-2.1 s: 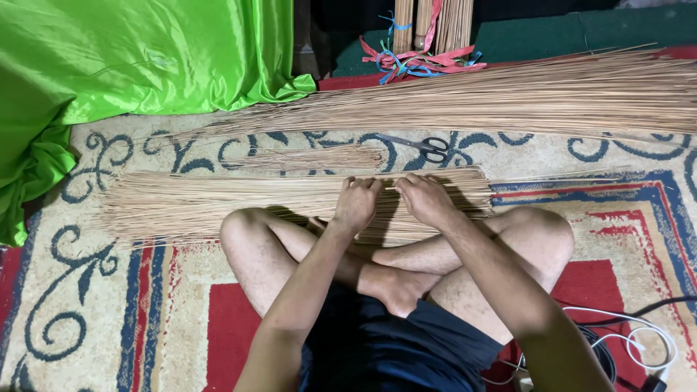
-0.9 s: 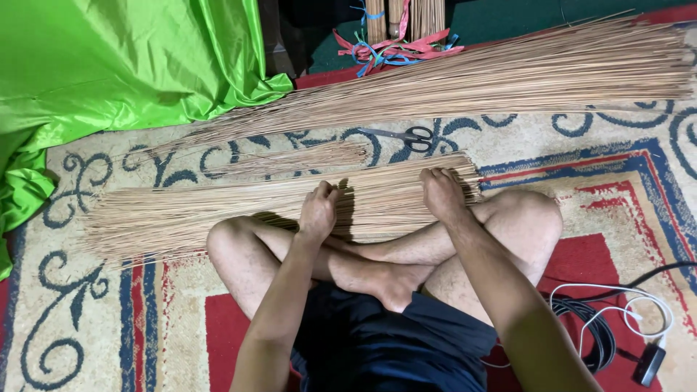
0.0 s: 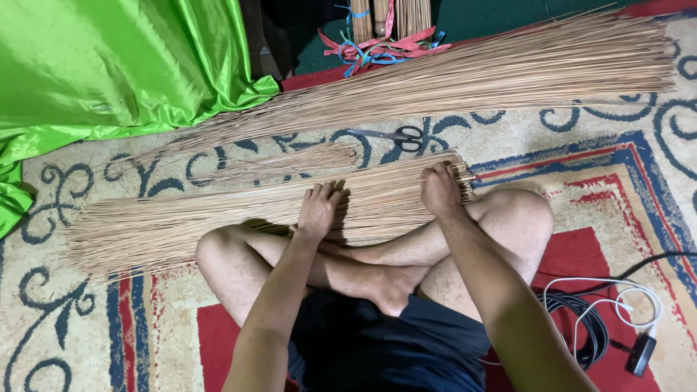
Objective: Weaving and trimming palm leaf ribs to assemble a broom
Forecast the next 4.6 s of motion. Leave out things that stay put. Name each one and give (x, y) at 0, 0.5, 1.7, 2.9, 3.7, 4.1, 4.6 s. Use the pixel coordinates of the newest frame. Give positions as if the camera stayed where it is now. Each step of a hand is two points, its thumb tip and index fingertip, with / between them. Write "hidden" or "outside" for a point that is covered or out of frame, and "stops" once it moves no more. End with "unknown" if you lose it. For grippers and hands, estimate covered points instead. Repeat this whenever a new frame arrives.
bundle of trimmed palm ribs: (272, 208) (270, 207) (246, 167) (246, 167) (249, 204) (248, 216) (255, 218)
left hand: (336, 201)/(338, 200) (336, 202)/(339, 197) (292, 138)/(292, 132) (276, 109)/(275, 108) (318, 188)/(320, 183) (306, 194)/(310, 188) (315, 198)/(319, 191)
right hand: (425, 184)/(422, 179) (449, 161)/(469, 169) (348, 133)/(348, 124) (343, 132)/(345, 121) (349, 178)/(349, 175) (384, 178)/(382, 174) (388, 186)/(387, 181)

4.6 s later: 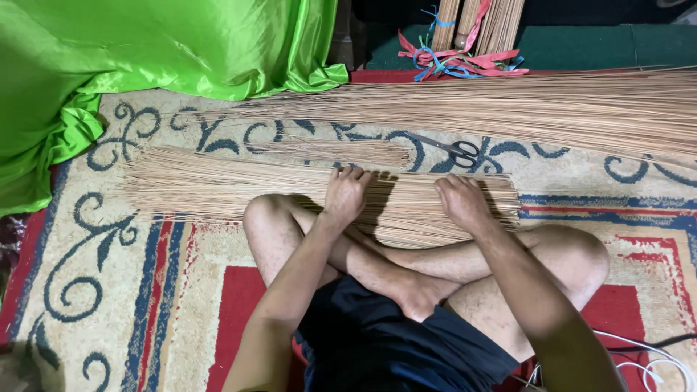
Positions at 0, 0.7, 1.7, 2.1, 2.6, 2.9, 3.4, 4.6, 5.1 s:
single long palm rib: hidden hidden hidden hidden hidden hidden hidden (463, 172) (441, 176)
left hand: (364, 186)/(370, 181) (371, 184)/(374, 184) (364, 181)/(367, 177) (410, 194)/(412, 194) (416, 192)/(421, 190) (414, 193)/(419, 191) (410, 184)/(413, 184) (418, 175)/(418, 180) (424, 185)/(426, 184)
right hand: (437, 191)/(437, 187) (442, 193)/(443, 190) (456, 191)/(458, 189) (443, 197)/(443, 196) (510, 201)/(507, 200) (508, 199)/(506, 198) (516, 206)/(510, 200) (523, 168)/(540, 161) (458, 176)/(455, 165)

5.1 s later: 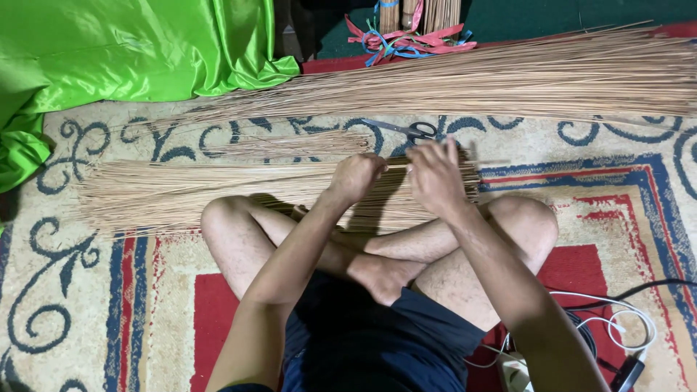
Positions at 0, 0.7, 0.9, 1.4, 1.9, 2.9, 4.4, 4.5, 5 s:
single long palm rib: (394, 166) (383, 168) (384, 170) (403, 174) (447, 173) (481, 185) (492, 180) (490, 173) (487, 170)
left hand: (380, 175)/(383, 175) (356, 178)/(358, 179) (372, 179)/(376, 181) (355, 183)/(355, 181) (343, 185)/(345, 183) (372, 187)/(373, 185) (356, 163)/(358, 151) (354, 165)/(357, 153) (346, 157)/(348, 146)
right hand: (409, 164)/(406, 153) (418, 175)/(414, 174) (392, 181)/(390, 178) (419, 180)/(417, 180) (436, 179)/(434, 176) (402, 186)/(397, 185) (367, 171)/(366, 177) (363, 165)/(365, 173) (421, 141)/(421, 130)

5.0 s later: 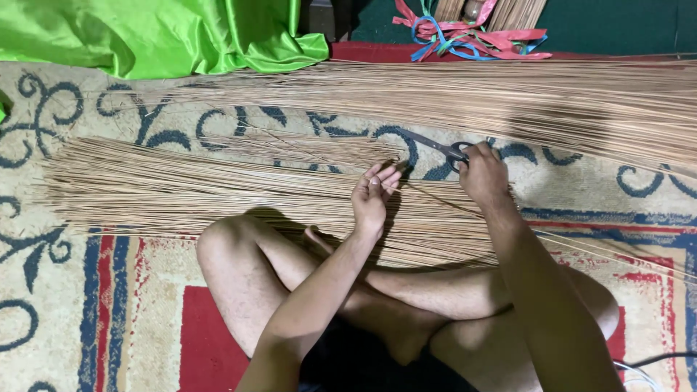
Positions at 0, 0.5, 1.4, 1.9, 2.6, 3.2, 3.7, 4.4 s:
black-handled scissors: (451, 151) (458, 152) (388, 158) (382, 160) (386, 157) (392, 161) (461, 147) (459, 148)
single long palm rib: (544, 233) (524, 232) (515, 234) (513, 238) (512, 240) (519, 238) (518, 233) (552, 246)
left hand: (374, 178)/(378, 164) (380, 176)/(384, 166) (387, 171)/(386, 172) (391, 175)/(390, 174) (386, 176)/(388, 170) (389, 179)/(389, 176) (382, 177)/(381, 175) (353, 171)/(350, 169)
right hand: (461, 166)/(464, 153) (464, 172)/(474, 162) (400, 182)/(425, 158) (393, 177)/(424, 157) (400, 171)/(419, 160) (404, 183)/(417, 159) (468, 157)/(474, 144) (442, 208)/(437, 212)

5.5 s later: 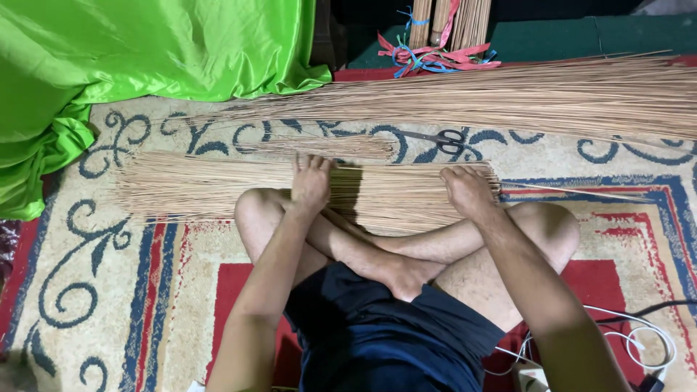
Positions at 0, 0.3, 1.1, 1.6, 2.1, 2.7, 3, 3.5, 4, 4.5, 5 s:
single long palm rib: (479, 182) (457, 178) hidden hidden hidden hidden hidden hidden hidden hidden hidden
left hand: (327, 183)/(332, 167) (374, 183)/(378, 179) (331, 183)/(337, 175) (335, 186)/(338, 184) (325, 185)/(328, 179) (338, 190)/(343, 169) (360, 222)/(386, 176) (363, 227)/(388, 182) (367, 223)/(380, 167) (319, 158)/(318, 145) (264, 135)/(268, 119)
right hand: (443, 182)/(441, 177) (409, 183)/(408, 178) (440, 189)/(436, 179) (441, 192)/(438, 184) (448, 190)/(445, 183) (455, 183)/(458, 169) (476, 164)/(490, 156) (453, 161)/(473, 161) (448, 167)/(468, 164) (381, 150)/(383, 139) (297, 144)/(300, 129)

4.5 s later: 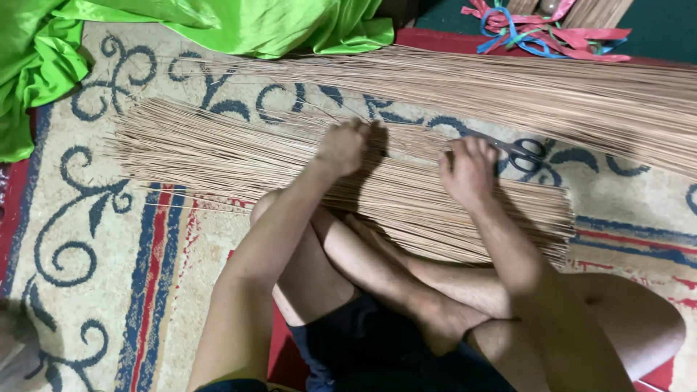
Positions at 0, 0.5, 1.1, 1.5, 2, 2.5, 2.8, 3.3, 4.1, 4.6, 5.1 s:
left hand: (363, 154)/(364, 136) (299, 111)/(308, 90) (311, 114)/(316, 103) (328, 118)/(338, 100) (355, 147)/(354, 107) (329, 127)/(328, 114) (350, 140)/(350, 117) (356, 143)/(369, 105) (376, 159)/(386, 105) (377, 150)/(389, 105) (387, 143)/(383, 94)
right hand: (444, 161)/(449, 148) (339, 127)/(345, 107) (346, 132)/(343, 116) (360, 130)/(369, 108) (434, 143)/(439, 120) (432, 171)/(438, 167) (435, 175)/(446, 167) (434, 179)/(444, 173) stops

